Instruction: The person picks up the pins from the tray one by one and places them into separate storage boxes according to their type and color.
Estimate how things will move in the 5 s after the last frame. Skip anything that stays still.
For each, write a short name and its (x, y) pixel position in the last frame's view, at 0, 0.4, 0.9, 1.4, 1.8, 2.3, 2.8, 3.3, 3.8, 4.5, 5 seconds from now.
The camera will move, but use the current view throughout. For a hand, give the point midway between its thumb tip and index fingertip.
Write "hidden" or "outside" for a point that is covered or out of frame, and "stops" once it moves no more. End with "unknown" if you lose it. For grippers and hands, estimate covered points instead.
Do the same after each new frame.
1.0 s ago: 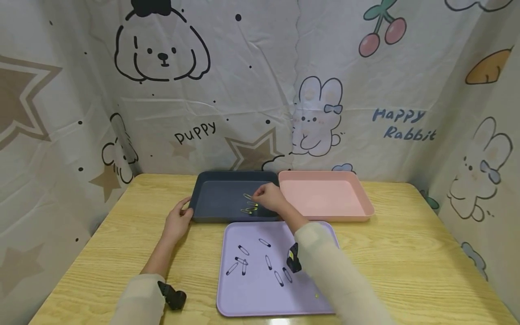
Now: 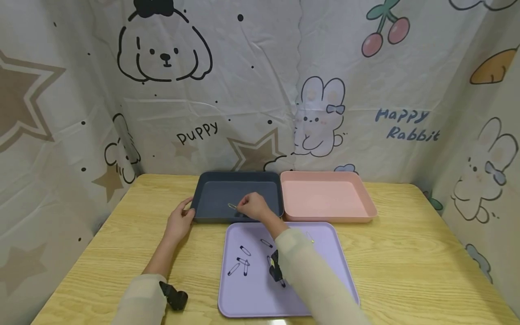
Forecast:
right hand: (239, 208) (239, 207) (244, 204) (252, 202) (257, 203) (266, 208) (277, 215) (291, 222) (305, 228) (311, 238) (312, 238)

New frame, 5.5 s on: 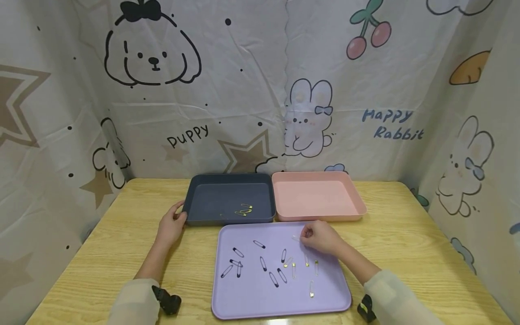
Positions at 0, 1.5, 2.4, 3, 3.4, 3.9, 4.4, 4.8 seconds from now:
gold safety pin: (297, 237) (265, 216) (243, 206) (231, 206) (228, 208) (229, 210) (231, 214) (231, 214)
right hand: (302, 237) (271, 216) (250, 207) (238, 206) stops

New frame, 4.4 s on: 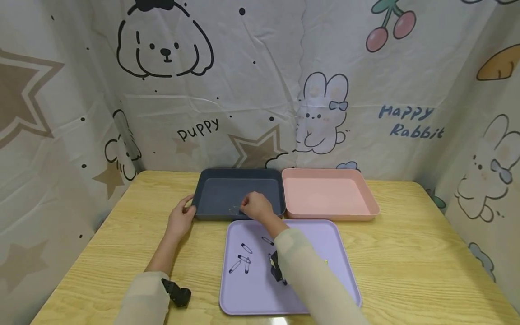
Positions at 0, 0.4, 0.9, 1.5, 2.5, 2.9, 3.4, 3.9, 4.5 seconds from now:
right hand: (242, 207) (245, 204) (249, 203) (263, 207) (295, 233) (311, 248) (328, 256) (326, 260) (330, 263)

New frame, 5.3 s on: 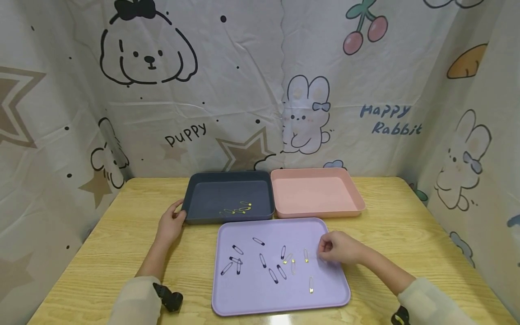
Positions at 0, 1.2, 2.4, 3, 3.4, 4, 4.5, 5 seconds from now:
gold safety pin: (315, 255) (301, 224) (268, 192) (260, 187) (258, 187) (257, 188) (256, 197) (256, 197)
right hand: (319, 253) (306, 225) (273, 195) (267, 191) (264, 190) (263, 190) (260, 190) (266, 188)

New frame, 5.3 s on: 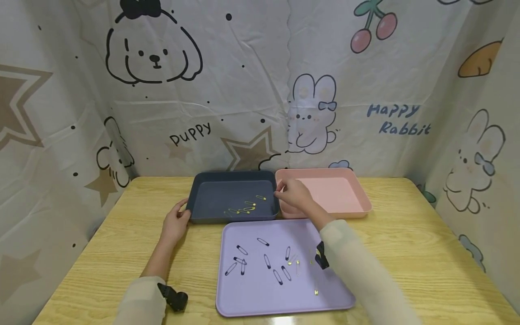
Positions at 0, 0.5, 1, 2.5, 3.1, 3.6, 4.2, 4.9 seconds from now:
gold safety pin: (310, 258) (310, 258) (310, 258) (306, 254) (303, 235) (287, 206) (271, 185) (261, 179)
right hand: (276, 192) (288, 199) (300, 217) (311, 255) (308, 235) (292, 206) (277, 186) (267, 180)

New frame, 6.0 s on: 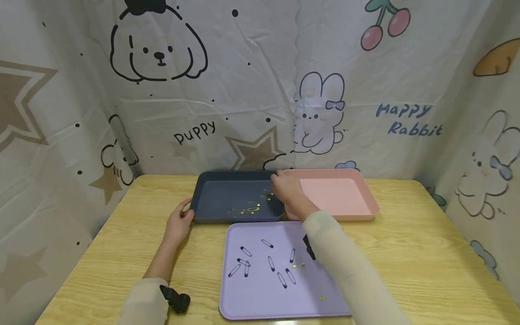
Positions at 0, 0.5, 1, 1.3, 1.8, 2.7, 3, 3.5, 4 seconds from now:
gold safety pin: (321, 292) (321, 292) (321, 292) (321, 292) (321, 292) (321, 292) (320, 291) (315, 289) (311, 264)
right hand: (274, 183) (276, 183) (282, 191) (287, 198) (296, 224) (321, 279) (322, 282) (323, 283) (320, 261)

